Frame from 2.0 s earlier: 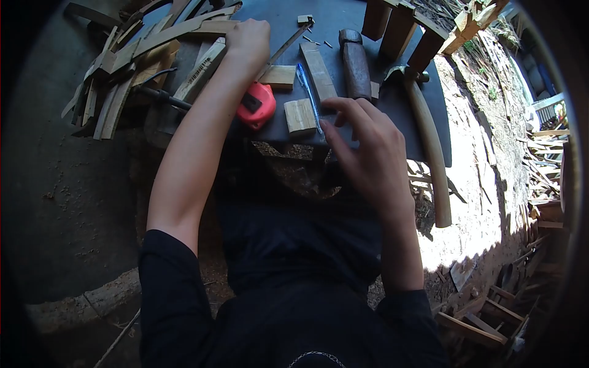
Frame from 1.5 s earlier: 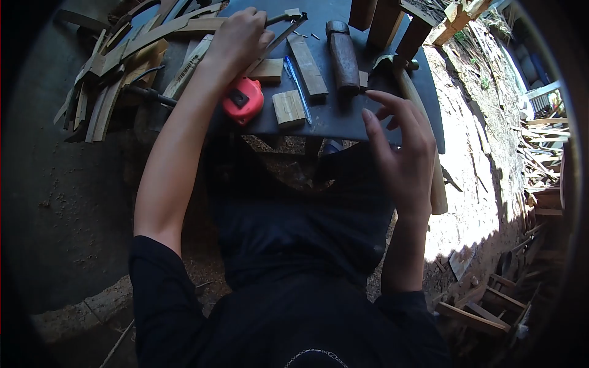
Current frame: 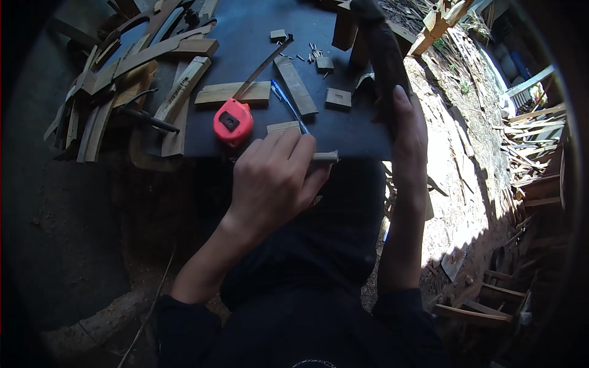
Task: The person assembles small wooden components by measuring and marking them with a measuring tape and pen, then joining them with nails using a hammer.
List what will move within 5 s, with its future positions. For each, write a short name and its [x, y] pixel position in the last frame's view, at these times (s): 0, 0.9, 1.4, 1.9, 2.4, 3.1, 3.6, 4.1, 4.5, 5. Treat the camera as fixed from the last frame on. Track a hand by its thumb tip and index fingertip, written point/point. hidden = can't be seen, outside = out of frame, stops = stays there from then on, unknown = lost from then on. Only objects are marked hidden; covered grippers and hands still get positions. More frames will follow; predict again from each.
dark wooden mallet: [384, 55] [405, 134] [438, 121] [376, 129] [447, 132] [409, 135] [403, 143] [415, 155] [419, 158] [402, 151]
metal chisel: [299, 157] [329, 124] [324, 114] [322, 118] [317, 121] [310, 123] [316, 125] [320, 111] [313, 107] [314, 113]
short pale wooden block: [283, 130] [283, 130] [283, 130] [283, 130] [283, 130] [256, 136] [254, 131] [254, 131] [253, 124] [276, 129]
left hand: [325, 158]/[304, 157] [351, 123]/[340, 113] [343, 105]/[333, 100] [339, 113]/[332, 105] [335, 115]/[328, 110] [330, 118]/[323, 113] [342, 122]/[332, 118] [350, 104]/[339, 102] [342, 102]/[330, 98] [342, 109]/[333, 107]
right hand: [396, 91]/[381, 100] [410, 155]/[404, 142] [432, 154]/[427, 127] [385, 163]/[387, 145] [451, 150]/[434, 128] [410, 153]/[402, 142] [405, 164]/[394, 154] [415, 172]/[406, 159] [425, 179]/[412, 159] [409, 176]/[398, 161]

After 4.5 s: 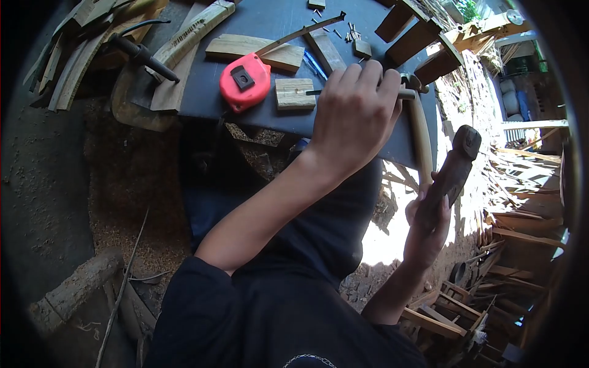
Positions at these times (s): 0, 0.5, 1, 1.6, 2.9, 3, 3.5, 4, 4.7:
dark wooden mallet: [449, 179] [436, 171] [433, 173] [448, 186] [475, 202] [494, 237] [406, 179] [448, 207] [428, 195]
metal chisel: [361, 93] [361, 101] [374, 138] [387, 137] [377, 125] [378, 126] [371, 125] [360, 122] [348, 115]
short pale wooden block: [294, 94] [311, 106] [329, 113] [328, 113] [321, 111] [321, 111] [316, 107] [310, 102] [297, 95]
left hand: [393, 99]/[386, 91] [392, 107]/[384, 102] [396, 148]/[386, 145] [410, 157]/[404, 146] [402, 135]/[394, 124] [403, 138]/[395, 126] [392, 138]/[389, 125] [382, 136]/[379, 128] [379, 120]/[370, 115]
right hand: [445, 198]/[432, 173] [436, 194]/[419, 172] [429, 195]/[412, 185] [433, 209]/[430, 177] [456, 224]/[461, 186] [486, 245]/[486, 209] [376, 206]/[388, 177] [434, 224]/[431, 190] [417, 211]/[405, 180]

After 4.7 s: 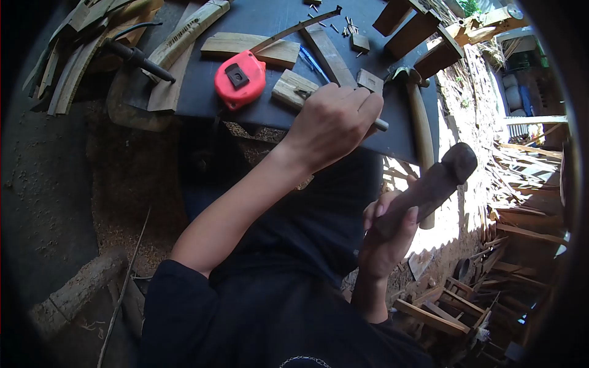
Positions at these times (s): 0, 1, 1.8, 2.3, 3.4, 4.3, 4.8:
dark wooden mallet: [428, 191] [426, 183] [414, 183] [417, 184] [462, 197] [454, 190] [438, 164]
metal chisel: [345, 110] [333, 97] [362, 90] [373, 110] [369, 106] [355, 98] [341, 92]
short pale wooden block: [294, 91] [281, 83] [307, 97] [311, 98] [311, 98] [298, 90] [287, 86]
red tape measure: [239, 80] [223, 78] stops
left hand: [377, 115]/[367, 110] [367, 96]/[357, 99] [415, 92]/[391, 90] [416, 127]/[405, 119] [405, 121]/[396, 107] [389, 105]/[379, 98] [369, 94]/[364, 90]
right hand: [417, 208]/[405, 176] [399, 190]/[388, 163] [411, 206]/[389, 176] [414, 204]/[394, 176] [447, 201]/[442, 166] [444, 191]/[428, 158] [433, 178]/[415, 150]

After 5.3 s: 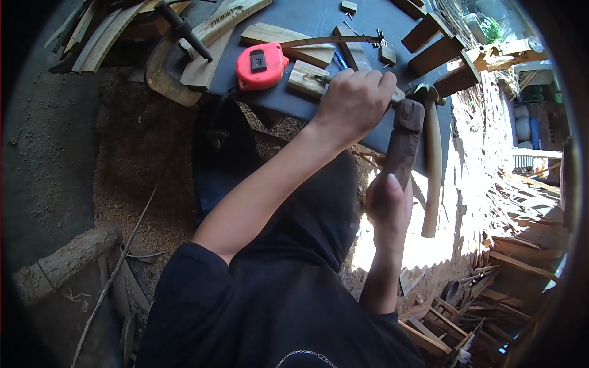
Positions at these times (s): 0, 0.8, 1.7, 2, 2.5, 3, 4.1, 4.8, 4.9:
dark wooden mallet: [401, 152] [460, 186] [452, 187] [453, 183] [449, 151] [478, 176] [428, 170] [479, 198] [457, 192]
metal chisel: [361, 87] [381, 70] [398, 118] [399, 114] [398, 107] [394, 112] [380, 113] [368, 106] [368, 106]
short pale wooden block: [308, 80] hidden [345, 105] [345, 105] [345, 105] [345, 105] [334, 99] [318, 93] [311, 91]
left hand: [389, 96]/[383, 92] [413, 68]/[395, 86] [429, 132]/[422, 123] [434, 126]/[422, 117] [428, 108]/[415, 101] [419, 119]/[411, 108] [403, 124]/[401, 111] [394, 117]/[392, 105] [394, 118]/[392, 106]
right hand: [393, 175]/[384, 158] [464, 202]/[444, 174] [455, 202]/[436, 177] [455, 201]/[437, 175] [456, 174]/[448, 156] [468, 194]/[459, 170] [424, 189]/[415, 171] [471, 203]/[462, 181] [447, 191]/[434, 172]

